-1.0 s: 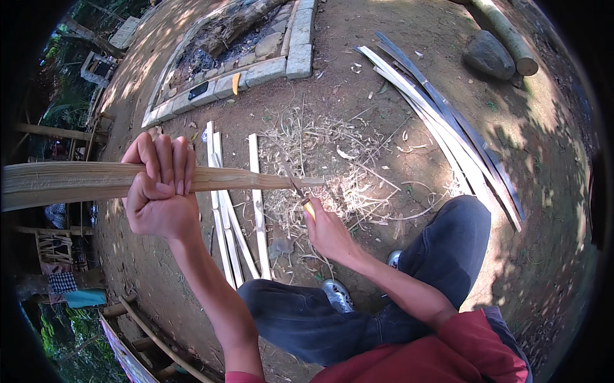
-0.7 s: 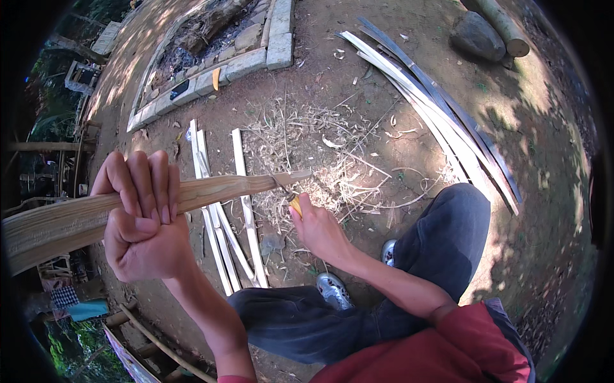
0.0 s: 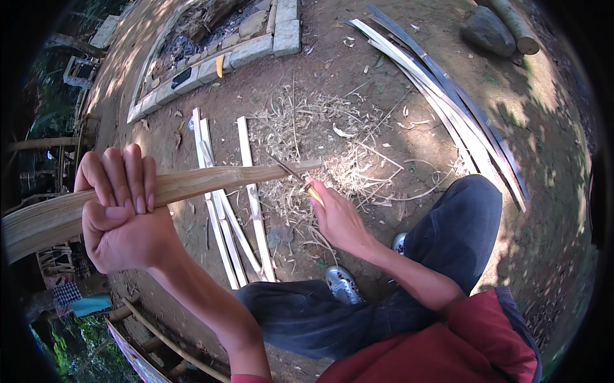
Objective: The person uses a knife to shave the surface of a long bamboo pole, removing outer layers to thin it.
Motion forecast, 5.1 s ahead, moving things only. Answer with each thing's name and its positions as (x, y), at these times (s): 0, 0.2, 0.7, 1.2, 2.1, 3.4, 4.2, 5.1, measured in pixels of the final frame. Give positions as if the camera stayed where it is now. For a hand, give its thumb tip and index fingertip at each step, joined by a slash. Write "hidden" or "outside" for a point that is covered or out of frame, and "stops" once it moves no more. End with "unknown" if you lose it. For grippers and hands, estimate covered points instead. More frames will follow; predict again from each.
long split bamboo strip: (173, 187) (178, 186) (191, 188) (190, 189) (194, 195) (191, 202) (199, 199) (194, 203)
left hand: (112, 211)/(104, 205) (111, 213)/(101, 207) (117, 232)/(103, 214) (110, 221)/(101, 218) (106, 232)/(99, 230) (111, 242)/(103, 237) (120, 244)/(105, 240) (121, 250)/(106, 245)
right hand: (317, 200)/(315, 179) (311, 208)/(307, 181) (319, 200)/(309, 174) (311, 199)/(305, 173) (310, 204)/(303, 179) (306, 205)/(298, 178) (304, 206)/(297, 178) (310, 202)/(302, 174)

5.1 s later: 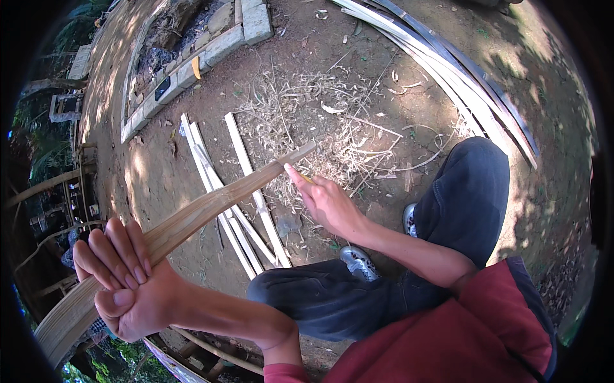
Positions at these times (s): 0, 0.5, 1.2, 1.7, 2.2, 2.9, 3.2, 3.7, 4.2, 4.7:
long split bamboo strip: (176, 229) (169, 231) (131, 241) (127, 240) (152, 240) (172, 258) (152, 244) (161, 230) (185, 245) (191, 237)
yellow-handled knife: (296, 171) (303, 167) (294, 167) (309, 156) (332, 153) (315, 174) (310, 177) (294, 172) (288, 190) (290, 185)
left hand: (119, 290)/(108, 286) (119, 279)/(109, 277) (114, 266)/(90, 230) (144, 216)/(131, 200) (163, 208)/(174, 214) (190, 224)/(200, 236) (183, 207)/(199, 216) (175, 205)/(188, 218) (176, 227)/(187, 241) (178, 232)/(190, 246)
right hand: (308, 190)/(294, 164) (319, 181)/(306, 156) (310, 187)/(301, 163) (324, 176)/(315, 148) (342, 177)/(341, 150) (325, 192)/(319, 166) (324, 194)/(313, 173) (307, 186)/(296, 164) (301, 208)/(282, 183) (303, 207)/(283, 180)

